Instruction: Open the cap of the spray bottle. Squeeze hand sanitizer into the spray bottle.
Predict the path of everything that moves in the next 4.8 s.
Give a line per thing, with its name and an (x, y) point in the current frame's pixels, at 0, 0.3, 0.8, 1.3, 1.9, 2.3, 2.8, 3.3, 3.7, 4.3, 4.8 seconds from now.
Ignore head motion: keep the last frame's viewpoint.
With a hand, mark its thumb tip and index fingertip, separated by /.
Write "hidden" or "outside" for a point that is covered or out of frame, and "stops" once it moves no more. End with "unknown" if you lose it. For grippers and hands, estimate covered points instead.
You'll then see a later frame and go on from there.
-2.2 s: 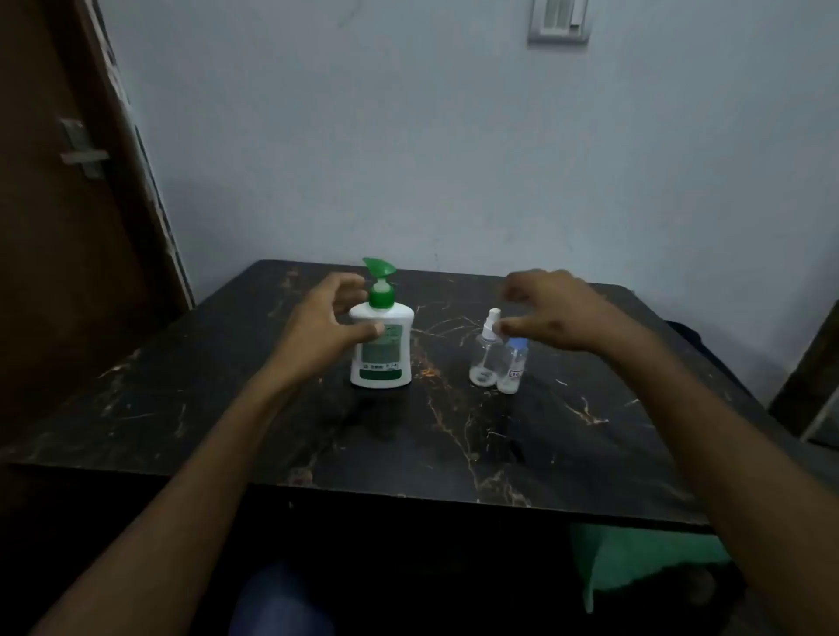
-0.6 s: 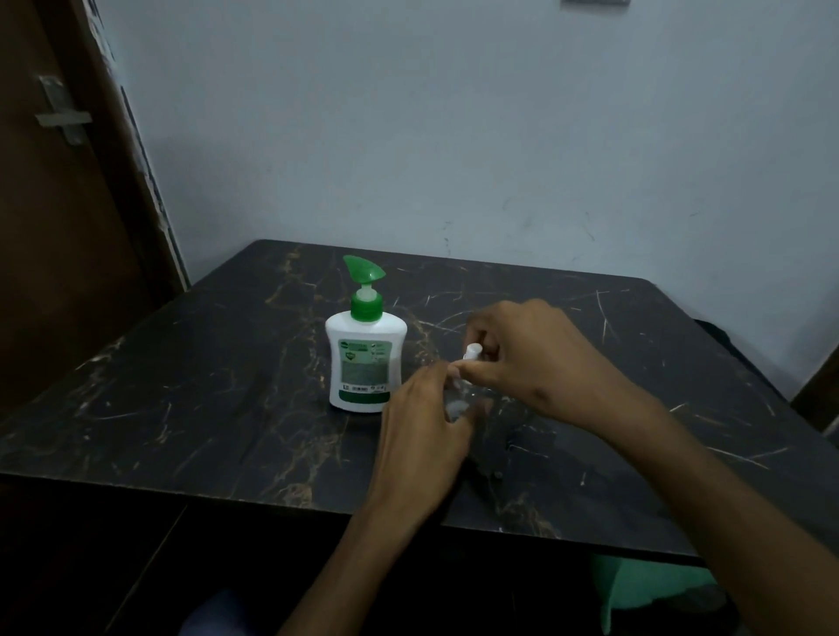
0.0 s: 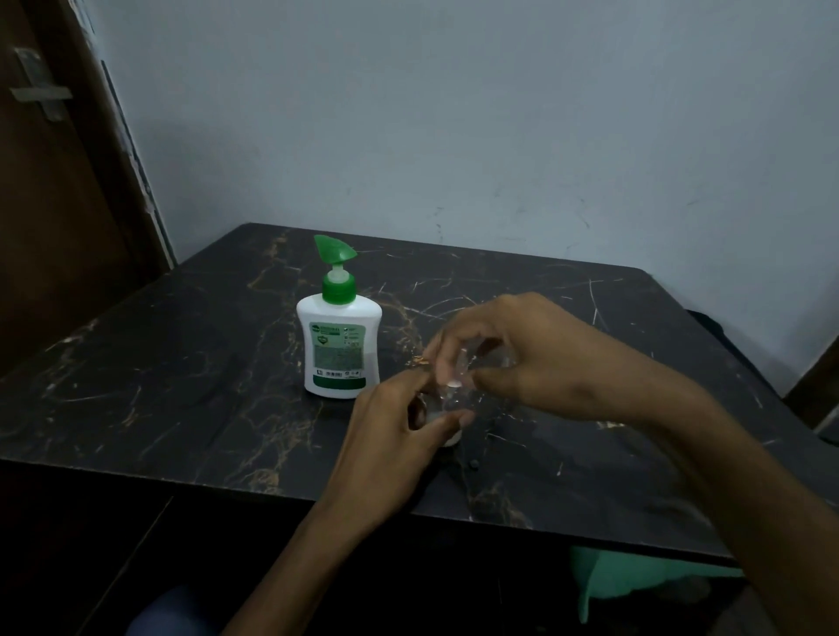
white sanitizer bottle with green pump: (340, 337) (340, 337) (340, 337) (340, 337) (340, 337) (340, 337) (340, 337) (340, 337) (338, 345) (329, 354) (329, 354)
small clear spray bottle: (451, 407) (450, 407) (447, 410) (444, 405) (444, 405) (443, 404) (439, 402) (404, 436) (404, 436) (404, 436) (414, 380)
white spray cap with tube: (454, 379) (457, 355) (451, 372) (482, 299) (494, 387) (489, 388) (505, 390) stops
left hand: (473, 410)/(464, 390) (474, 411)/(465, 393) (471, 413)/(460, 385) (473, 410)/(457, 388) (471, 415)/(465, 389) (471, 413)/(462, 388) (478, 413)/(446, 361) (287, 271)/(260, 258) (366, 259)/(350, 240) (332, 214)/(360, 215) (346, 219)/(354, 219)
right hand: (473, 371)/(443, 381) (429, 359)/(460, 353) (429, 352)/(446, 348) (508, 307)/(467, 313) (487, 391)/(497, 386) (489, 392)/(501, 387) (466, 327)/(475, 332) (355, 331)/(372, 296) (338, 337)/(355, 309) (455, 380)/(472, 323) (406, 408)/(423, 366)

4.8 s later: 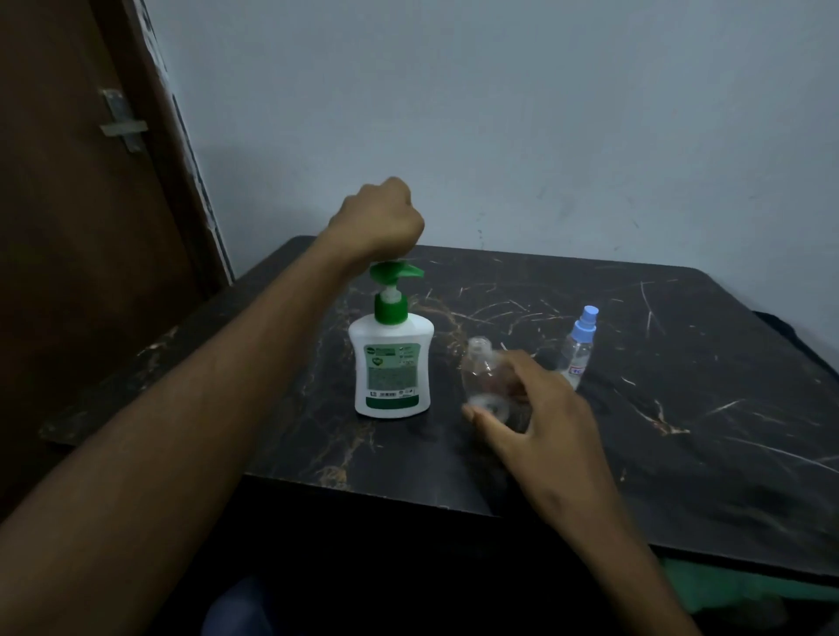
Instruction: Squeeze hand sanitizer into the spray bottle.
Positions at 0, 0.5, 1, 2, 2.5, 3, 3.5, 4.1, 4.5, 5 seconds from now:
small clear spray bottle: (485, 380) (451, 319) (456, 316) (469, 322) (468, 324) (473, 321) stops
left hand: (403, 229)/(408, 229) (412, 239)/(417, 245) (412, 229)/(423, 234) (412, 233)/(426, 245) (409, 226)/(426, 236) (411, 237)/(429, 249) stops
right hand: (466, 410)/(482, 368) (433, 352)/(450, 297) (437, 341)/(454, 305) (465, 360)/(491, 326) (458, 371)/(489, 325) (467, 366)/(489, 325) stops

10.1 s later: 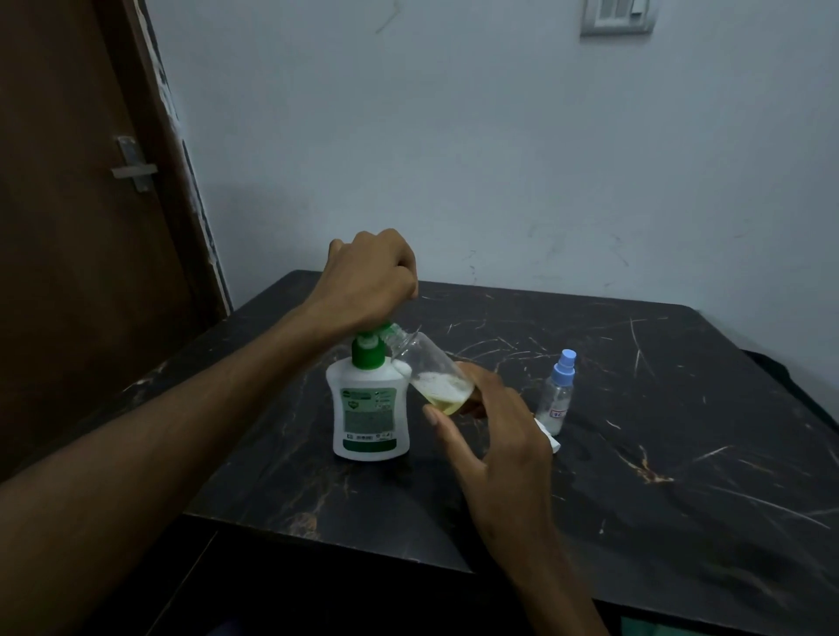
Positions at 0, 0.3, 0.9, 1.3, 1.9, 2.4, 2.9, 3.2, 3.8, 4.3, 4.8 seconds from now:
left hand: (401, 272)/(415, 291) (393, 277)/(407, 293) (393, 282)/(399, 296) (393, 279)/(404, 304) (391, 283)/(393, 286) (391, 281)/(394, 294) (388, 282)/(395, 303) (391, 281)/(395, 296) stops

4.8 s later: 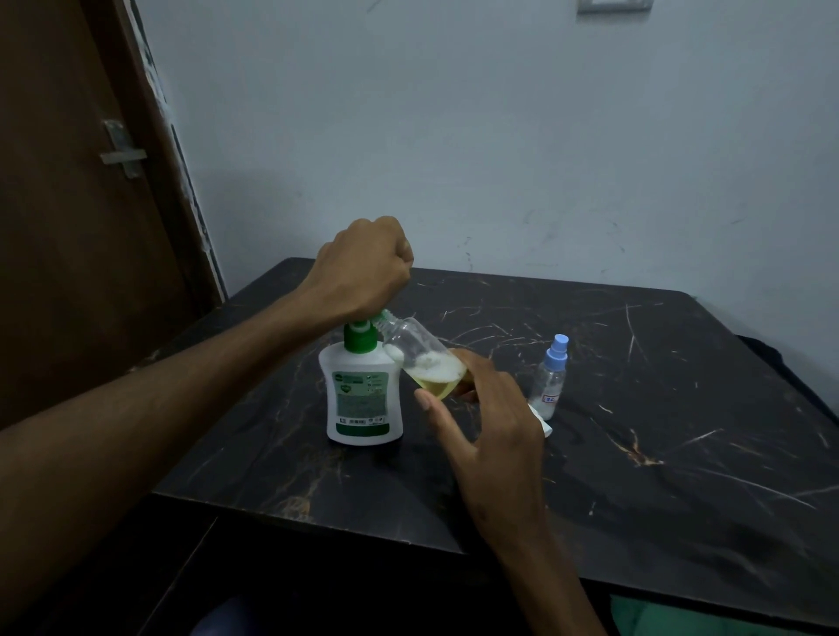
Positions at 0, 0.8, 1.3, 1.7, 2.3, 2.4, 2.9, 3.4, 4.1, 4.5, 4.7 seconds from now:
left hand: (380, 267)/(384, 280) (377, 272)/(382, 280) (379, 268)/(385, 276) (382, 267)/(396, 283) (373, 251)/(380, 262) (371, 247)/(379, 257) (372, 253)/(380, 267) (377, 266)/(379, 282) (378, 270)/(385, 280) (379, 266)/(384, 276) (375, 262)/(374, 275)
right hand: (425, 392)/(446, 354) (425, 389)/(445, 357) (424, 393)/(449, 350) (422, 387)/(450, 336) (417, 387)/(448, 339) (419, 389)/(448, 340) (419, 390)/(445, 347) stops

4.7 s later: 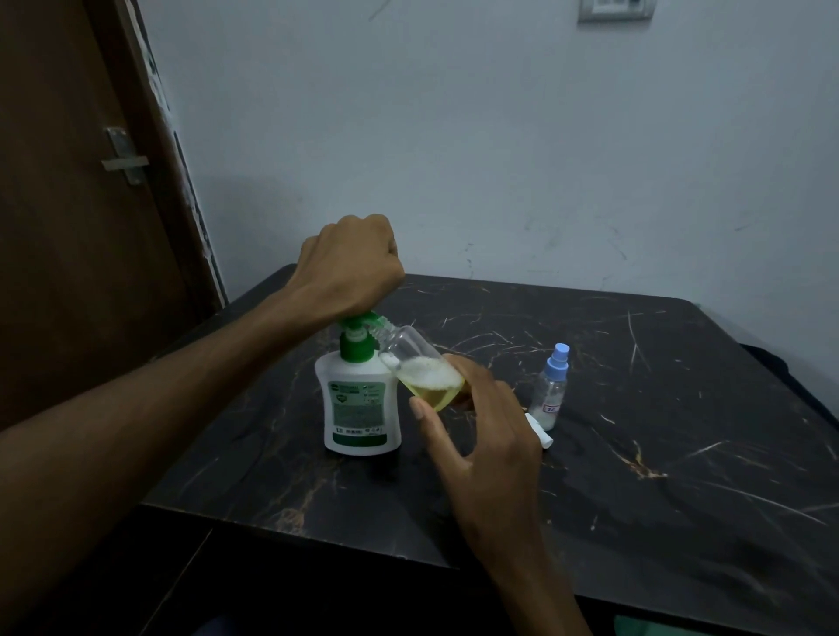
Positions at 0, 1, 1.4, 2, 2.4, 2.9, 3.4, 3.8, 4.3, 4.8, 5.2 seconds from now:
left hand: (373, 270)/(372, 283) (374, 271)/(376, 288) (376, 269)/(381, 288) (379, 266)/(388, 281) (378, 263)/(390, 280) (376, 263)/(378, 287) (377, 261)/(380, 284) (377, 259)/(379, 278) (376, 269)/(377, 286) (376, 262)/(377, 280) (382, 261)/(381, 280)

